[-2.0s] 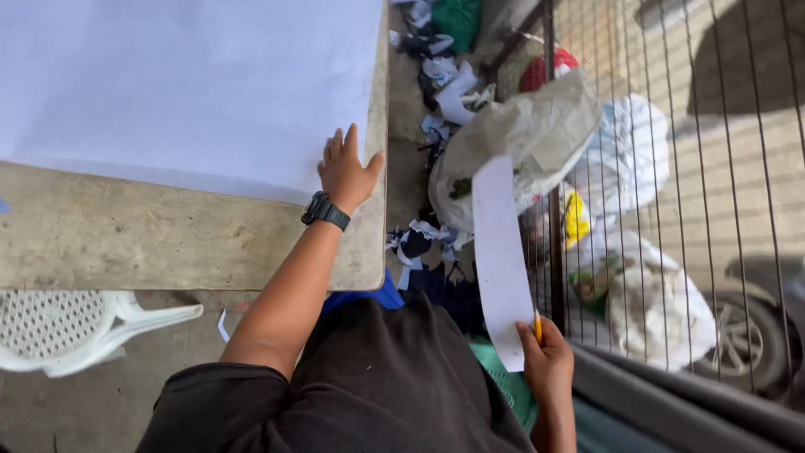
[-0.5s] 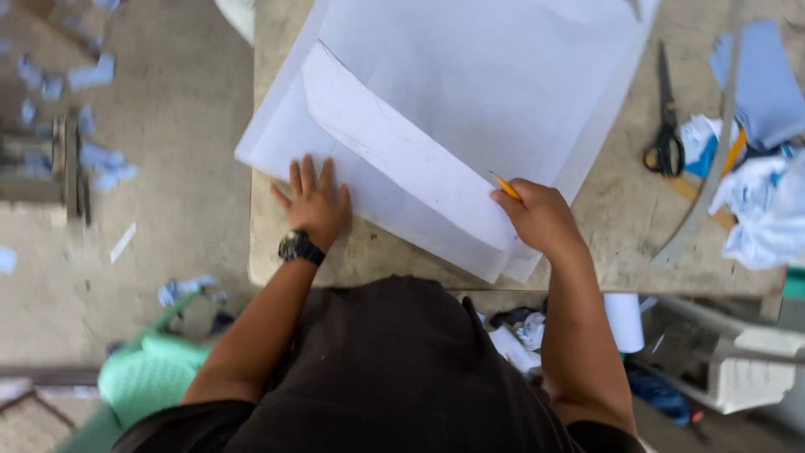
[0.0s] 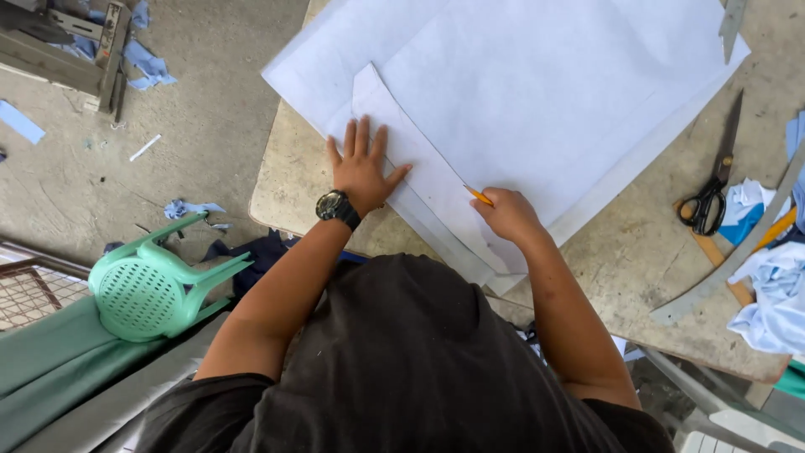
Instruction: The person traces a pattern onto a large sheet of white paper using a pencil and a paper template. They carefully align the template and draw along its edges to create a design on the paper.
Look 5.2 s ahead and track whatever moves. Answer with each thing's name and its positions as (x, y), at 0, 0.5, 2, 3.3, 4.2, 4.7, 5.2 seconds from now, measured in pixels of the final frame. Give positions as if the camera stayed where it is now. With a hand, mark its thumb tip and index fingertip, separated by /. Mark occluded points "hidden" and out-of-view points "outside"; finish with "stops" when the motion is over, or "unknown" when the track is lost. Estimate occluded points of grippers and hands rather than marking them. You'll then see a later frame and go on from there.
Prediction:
long curved white paper template: (428, 174) (424, 149) (425, 146) (428, 150) (431, 135) stops
yellow pencil: (483, 199) (490, 199) (497, 197) (512, 189) (506, 182) (502, 182) (499, 187)
left hand: (409, 167)/(384, 129) (399, 142)/(370, 89) (396, 137)/(366, 91) (304, 63)/(288, 79) (309, 43)/(290, 52) (389, 125)/(361, 83) (392, 129)/(363, 91)
right hand: (479, 203)/(486, 218) (474, 204)/(481, 210) (481, 208)/(496, 213) (490, 203)/(496, 204) (490, 189)/(494, 190) (485, 192)/(489, 191) (484, 196)/(485, 195)

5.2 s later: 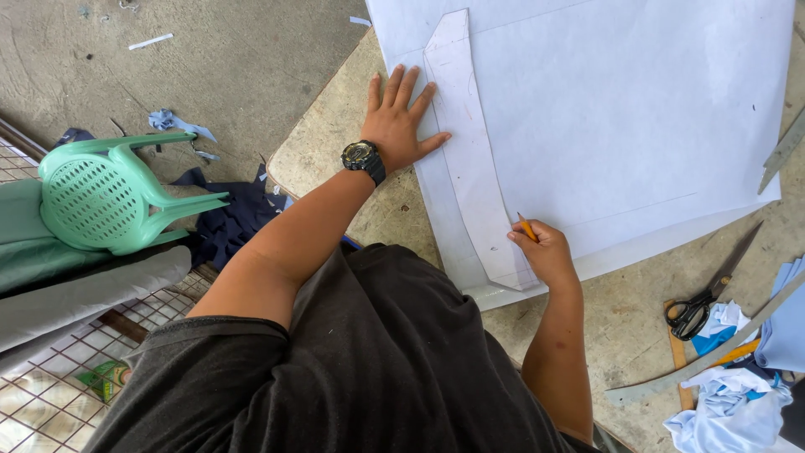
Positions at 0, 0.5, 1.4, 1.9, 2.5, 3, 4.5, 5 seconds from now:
yellow pencil: (528, 230) (526, 230) (522, 235) (522, 238) (555, 215) (526, 172) (496, 47) (492, 9)
left hand: (450, 135)/(433, 83) (451, 137)/(431, 80) (455, 140)/(433, 82) (457, 142)/(436, 76) (454, 142)/(435, 69) (452, 136)/(433, 68) (452, 143)/(444, 62) (454, 146)/(449, 64)
right hand: (511, 234)/(510, 232) (509, 231)/(510, 234) (507, 236)/(521, 248) (510, 239)/(522, 251) (556, 205)/(574, 181) (527, 164)/(523, 154) (496, 38)/(499, 18) (472, 9)/(465, 8)

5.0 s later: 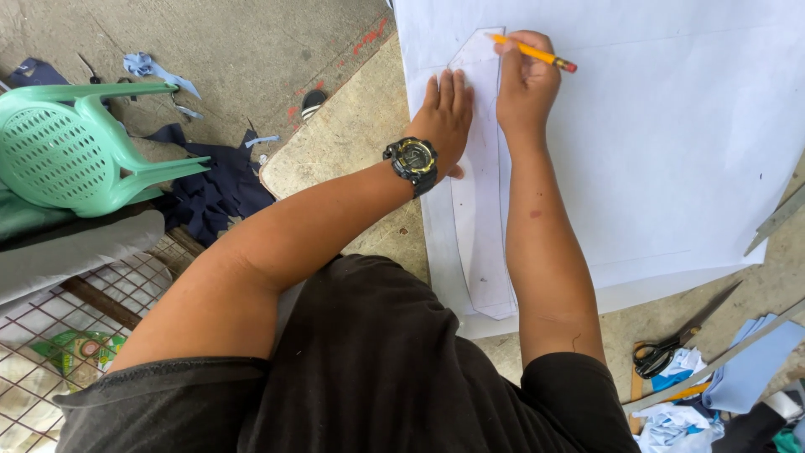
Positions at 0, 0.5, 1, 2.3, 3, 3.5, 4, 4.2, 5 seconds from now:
yellow pencil: (532, 52) (497, 23) (493, 21) (488, 19) (541, 14) (530, 8) (579, 24) (549, 45) (548, 13)
left hand: (462, 174)/(471, 88) (462, 173)/(470, 88) (465, 173)/(471, 86) (468, 176)/(472, 86) (466, 163)/(469, 93) (467, 161)/(482, 64) (467, 164)/(482, 68) stops
right hand: (510, 47)/(503, 44) (476, 35)/(474, 41) (473, 34)/(471, 42) (467, 34)/(467, 44) (517, 16)/(511, 18) (507, 16)/(503, 19) (560, 26)/(557, 24) (530, 41)/(524, 29) (525, 14)/(521, 21)

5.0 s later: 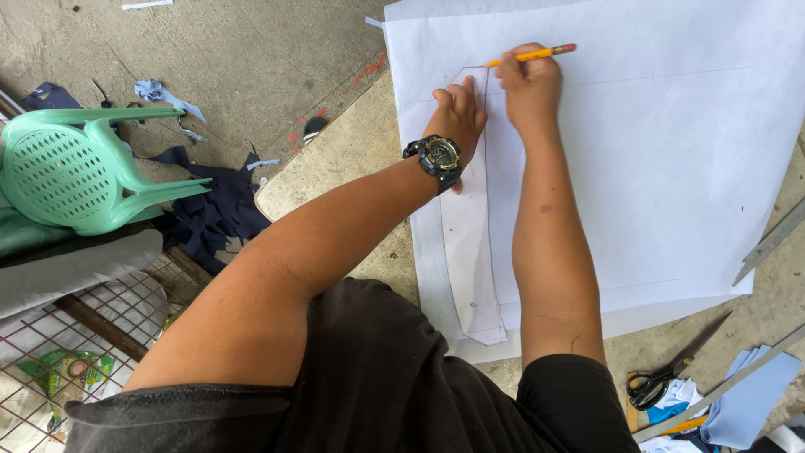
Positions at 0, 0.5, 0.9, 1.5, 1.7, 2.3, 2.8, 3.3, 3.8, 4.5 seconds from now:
yellow pencil: (530, 55) (515, 98) (512, 103) (507, 274) (467, 266) (428, 143) (434, 138) (450, 241) (492, 265) (487, 265)
large white paper sheet: (591, 170) (591, 170) (591, 170) (591, 170) (591, 170) (591, 170) (591, 170) (591, 170) (591, 170) (586, 187)
left hand: (454, 191)/(472, 106) (456, 191)/(475, 95) (456, 191)/(476, 94) (457, 192)/(476, 93) (461, 192)/(480, 95) (470, 162)/(486, 117) (453, 159)/(484, 115) (487, 164)/(494, 112) (461, 196)/(487, 109) (472, 255)/(468, 196)
right hand: (508, 56)/(504, 62) (506, 91)/(498, 77) (503, 98)/(495, 82) (502, 265)/(500, 241) (459, 264)/(462, 247) (417, 166)/(420, 155) (427, 147)/(434, 134) (443, 231)/(452, 238) (470, 279)/(485, 260) (464, 280)/(477, 261)

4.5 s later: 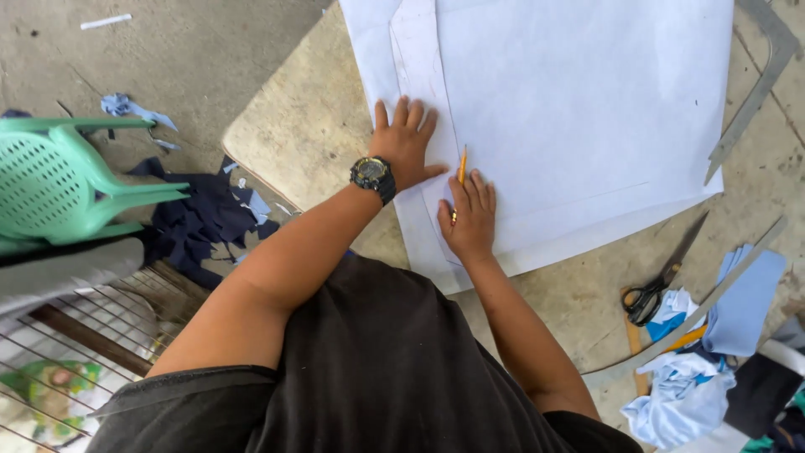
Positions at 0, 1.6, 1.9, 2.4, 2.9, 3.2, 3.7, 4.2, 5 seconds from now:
long curved white paper template: (430, 120) (449, 161) (444, 150) (434, 145) stops
yellow pencil: (460, 181) (502, 204) stops
large white paper sheet: (547, 101) (570, 127) (571, 123) (544, 141) stops
left hand: (444, 173)/(432, 114) (452, 188)/(436, 109) (451, 181)/(436, 100) (443, 161)/(422, 97) unknown
right hand: (441, 202)/(451, 179) (466, 238)/(490, 200) (469, 239)/(490, 202) (467, 235)/(489, 201) stops

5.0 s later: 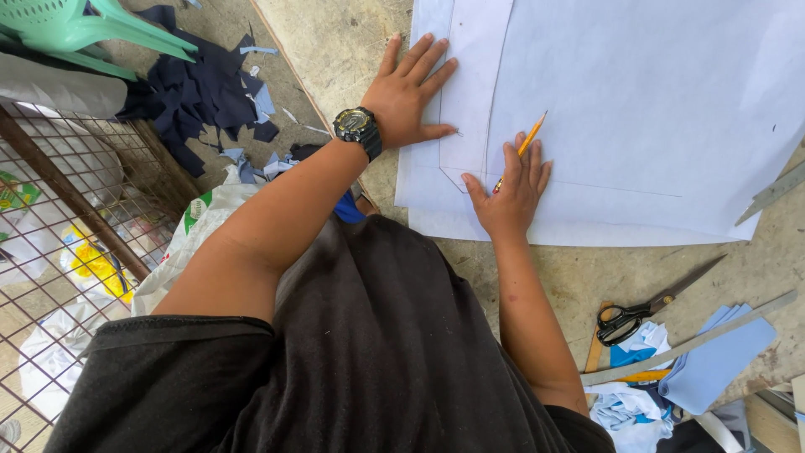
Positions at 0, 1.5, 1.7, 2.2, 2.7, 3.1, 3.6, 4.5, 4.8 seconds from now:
yellow pencil: (521, 151) (466, 35) (464, 35) (497, 95) (464, 80) (463, 96) (472, 154) (477, 176) (468, 197)
left hand: (454, 132)/(455, 60) (451, 142)/(452, 63) (451, 141)/(452, 62) (456, 124)/(455, 68) (449, 119)/(453, 28) (446, 145)/(455, 44) (443, 155)/(462, 91) (442, 176)/(453, 103) (450, 153)/(454, 102)
right hand: (466, 174)/(508, 145) (463, 36)/(457, 31) (464, 36)/(456, 39) (493, 97)/(493, 86) (463, 88)/(460, 75) (461, 100)/(457, 103) (470, 160)/(470, 145) (472, 179)/(469, 162) (462, 193)/(463, 179)

